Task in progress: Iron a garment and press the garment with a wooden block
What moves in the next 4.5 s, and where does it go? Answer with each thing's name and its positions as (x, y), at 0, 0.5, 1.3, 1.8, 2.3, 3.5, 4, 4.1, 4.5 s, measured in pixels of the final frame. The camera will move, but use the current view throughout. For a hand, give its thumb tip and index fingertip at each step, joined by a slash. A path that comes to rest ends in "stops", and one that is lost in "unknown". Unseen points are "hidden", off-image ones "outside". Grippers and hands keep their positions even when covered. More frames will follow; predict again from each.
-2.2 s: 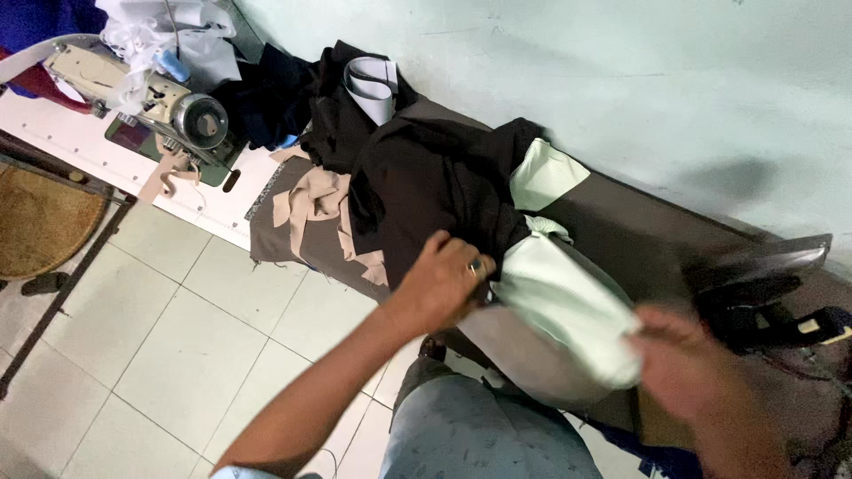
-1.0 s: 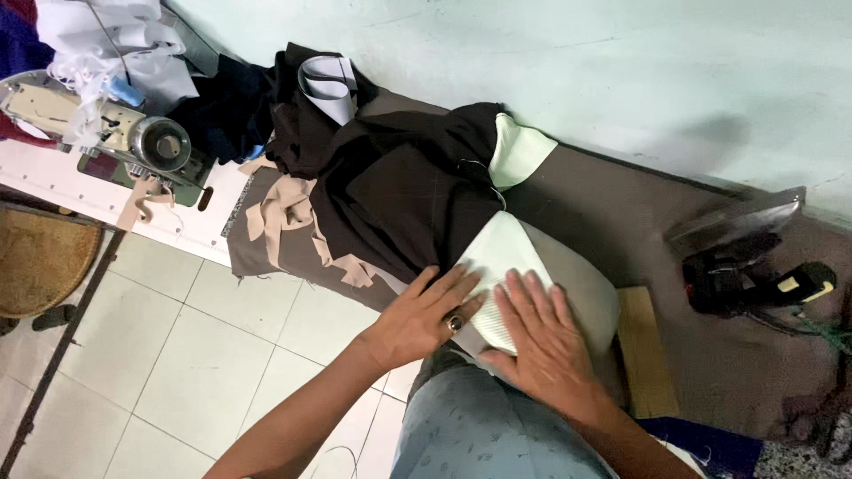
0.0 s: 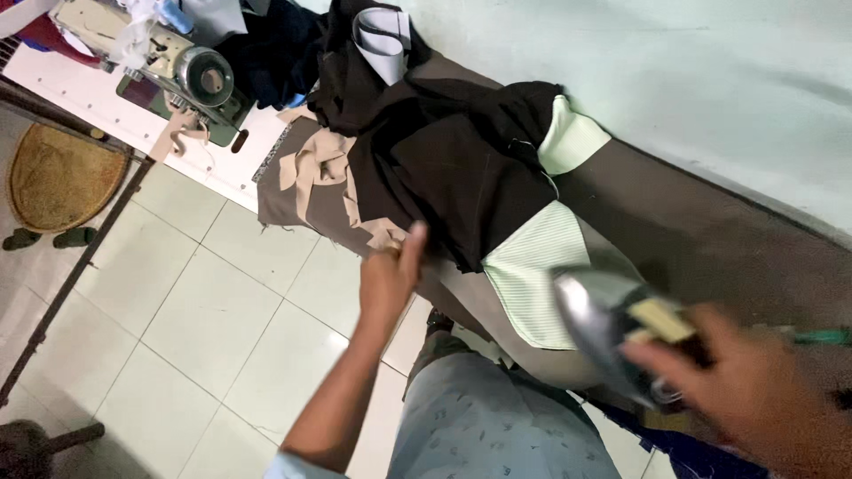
steam iron: (626, 333) (568, 326) (547, 307) (540, 302) (602, 314) (804, 310) stops
wooden block: (688, 359) (688, 359) (688, 359) (688, 359) (688, 359) (688, 359) (661, 310) (570, 303) (520, 312)
left hand: (421, 228)/(413, 283) (475, 269)/(429, 291) (390, 280)/(404, 293) (366, 298)/(389, 316) (394, 406)/(384, 422) (449, 329)/(448, 345) (416, 295)/(433, 315) (406, 286)/(429, 305) (452, 267)/(440, 278)
right hand: (636, 351)/(677, 351) (549, 340)/(607, 333) (518, 331)/(568, 312) (503, 343)/(520, 330) (605, 314)/(625, 298) (741, 354)/(769, 342) (634, 341)/(675, 294) (558, 331)/(562, 298) (513, 344)/(507, 303)

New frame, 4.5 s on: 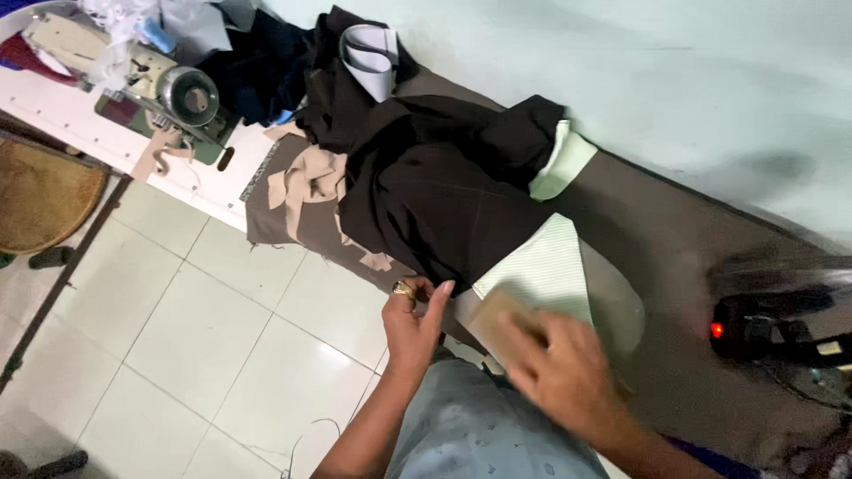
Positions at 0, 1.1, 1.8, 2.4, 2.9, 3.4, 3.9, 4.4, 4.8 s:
dark brown trousers with pale green pockets: (446, 189) (515, 80) (479, 239) (473, 235) (449, 196) (468, 222) (469, 246) (372, 56) (422, 158)
wooden block: (519, 335) hidden (673, 373) stops
left hand: (446, 284)/(434, 295) outside/(450, 49) (418, 164)/(421, 172) (391, 294)/(408, 270) (224, 125)/(212, 84) (353, 181)/(350, 179) (417, 392)/(421, 353) outside (410, 285)/(412, 286)
right hand: (510, 359)/(502, 319) (612, 287)/(650, 232) (610, 316)/(606, 322) (640, 283)/(635, 278) (689, 199)/(691, 203) (642, 226)/(641, 227) (580, 225)/(540, 196) outside (562, 199)/(575, 213)

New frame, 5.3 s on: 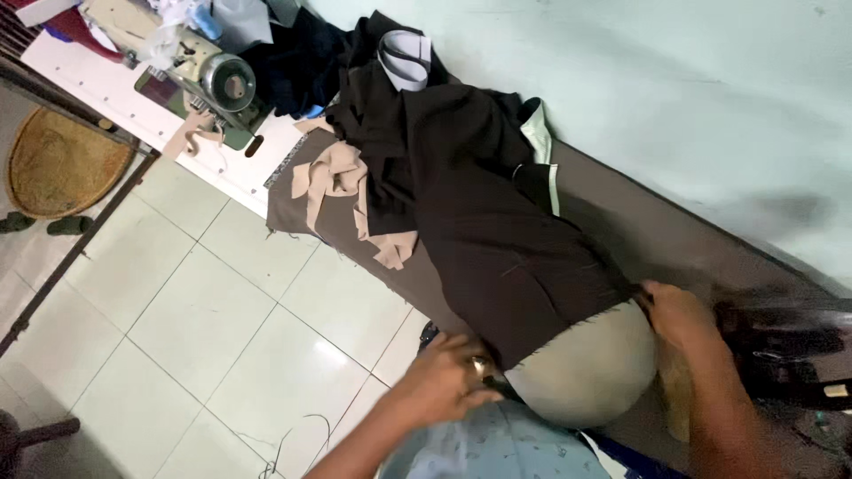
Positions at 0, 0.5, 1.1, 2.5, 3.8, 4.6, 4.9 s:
dark brown trousers with pale green pockets: (486, 220) (495, 227) (487, 216) (447, 188) (456, 203) (434, 183) (424, 188)
steam iron: (785, 357) (785, 357) (802, 352) (519, 284) (552, 335) (460, 228) (447, 209)
left hand: (500, 384)/(483, 379) (530, 183)/(510, 187) (518, 288)/(494, 247) (499, 320)/(451, 285) (477, 301)/(444, 268) (444, 287)/(454, 300) (451, 290)/(462, 301)
right hand: (648, 296)/(642, 287) (499, 365)/(526, 302) (776, 359)/(821, 365) (457, 243)/(506, 229) (530, 282)/(577, 297) (435, 177)/(486, 177) (425, 158)/(473, 178)

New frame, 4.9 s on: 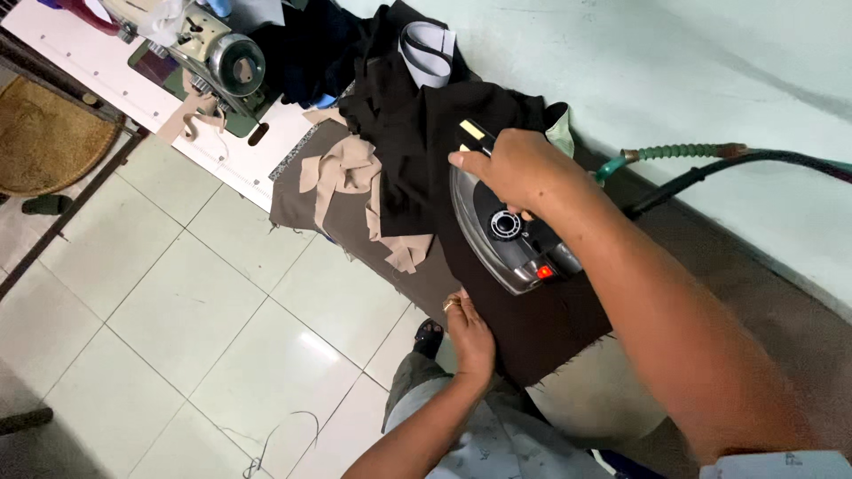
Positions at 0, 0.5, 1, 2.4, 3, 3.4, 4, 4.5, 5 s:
dark brown trousers with pale green pockets: (439, 186) (450, 182) (484, 201) (469, 184) (433, 171) (469, 190) (492, 205) (490, 209) (486, 184)
steam iron: (509, 220) (534, 251) (604, 362) (575, 266) (508, 237) (556, 293) (625, 385) (678, 409) (564, 294)
left hand: (463, 294)/(475, 305) (460, 293)/(471, 307) (457, 298)/(469, 312) (530, 319)/(482, 274) (518, 364)/(478, 305) (525, 358)/(472, 292) (534, 347)/(492, 285) (549, 354)/(505, 291) (540, 363)/(478, 300)
right hand: (459, 157)/(504, 180) (476, 195)/(523, 228) (561, 321)/(600, 314) (514, 210)/(564, 225) (441, 187)/(501, 204) (495, 242)/(543, 243) (597, 362)/(640, 330) (635, 366)/(671, 377) (504, 254)/(549, 254)

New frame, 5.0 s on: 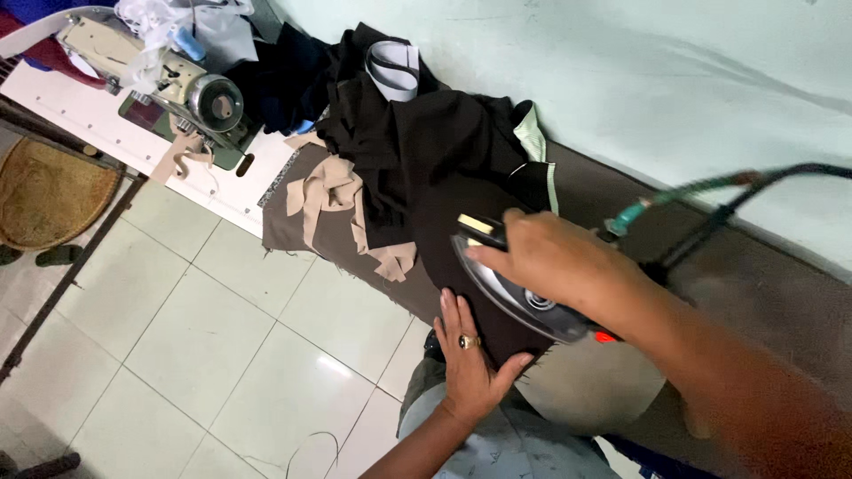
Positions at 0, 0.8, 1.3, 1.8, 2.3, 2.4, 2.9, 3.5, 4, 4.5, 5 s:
dark brown trousers with pale green pockets: (459, 186) (449, 176) (473, 213) (473, 213) (473, 213) (473, 213) (479, 218) (439, 179) (475, 207) (478, 219) (497, 223)
steam iron: (532, 282) (503, 274) (583, 351) (763, 390) (812, 312) (800, 308) (803, 316) stops
wooden block: (695, 419) (695, 419) (695, 419) (695, 419) (695, 419) (695, 419) (760, 333) (481, 232) (582, 339) (658, 369) (726, 396)
left hand: (526, 353)/(460, 298) (482, 359)/(481, 361) (475, 339)/(442, 304) (489, 346)/(447, 302) (511, 344)/(471, 300) (512, 342)/(469, 298) (515, 348)/(487, 302) (514, 352)/(475, 301) (489, 348)/(462, 301) (462, 184)/(447, 168) (494, 155)/(490, 149)
right hand: (472, 250)/(518, 245) (461, 247)/(485, 239) (554, 340)/(585, 322) (753, 358)/(789, 372) (814, 328)/(837, 342) (773, 356)/(802, 341) (711, 327)/(763, 292) (462, 242)/(463, 196) (572, 362)/(573, 313) (675, 310)/(675, 294) (638, 265)/(641, 267)

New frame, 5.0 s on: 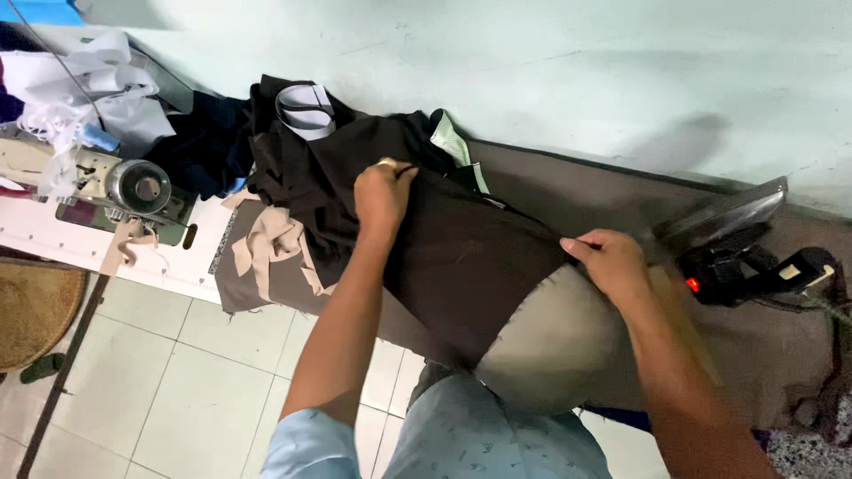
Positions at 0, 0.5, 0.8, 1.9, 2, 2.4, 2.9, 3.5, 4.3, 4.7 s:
dark brown trousers with pale green pockets: (439, 233) (429, 225) (405, 218) (341, 209) (338, 213) (361, 200) (389, 230) (373, 227) (401, 223) (414, 227)
steam iron: (739, 250) (739, 250) (738, 248) (410, 221) (402, 216) (444, 233) (498, 278) (457, 270) (558, 288) (721, 222)
left hand: (412, 172)/(407, 168) (416, 185)/(401, 173) (465, 279)/(424, 235) (466, 329)/(418, 297) (473, 333)/(454, 305) (506, 375)/(486, 332) (505, 396)/(491, 354) (463, 405)/(452, 373) (486, 338)/(429, 297) (477, 338)/(426, 299)
right hand: (567, 244)/(572, 244) (527, 342)/(526, 282) (735, 275)/(750, 276) (340, 231)/(392, 199) (343, 233)/(381, 197) (415, 232)/(429, 224) (469, 280)/(480, 277) (426, 270)/(441, 264) (542, 266)/(561, 264) (717, 229)/(742, 220)

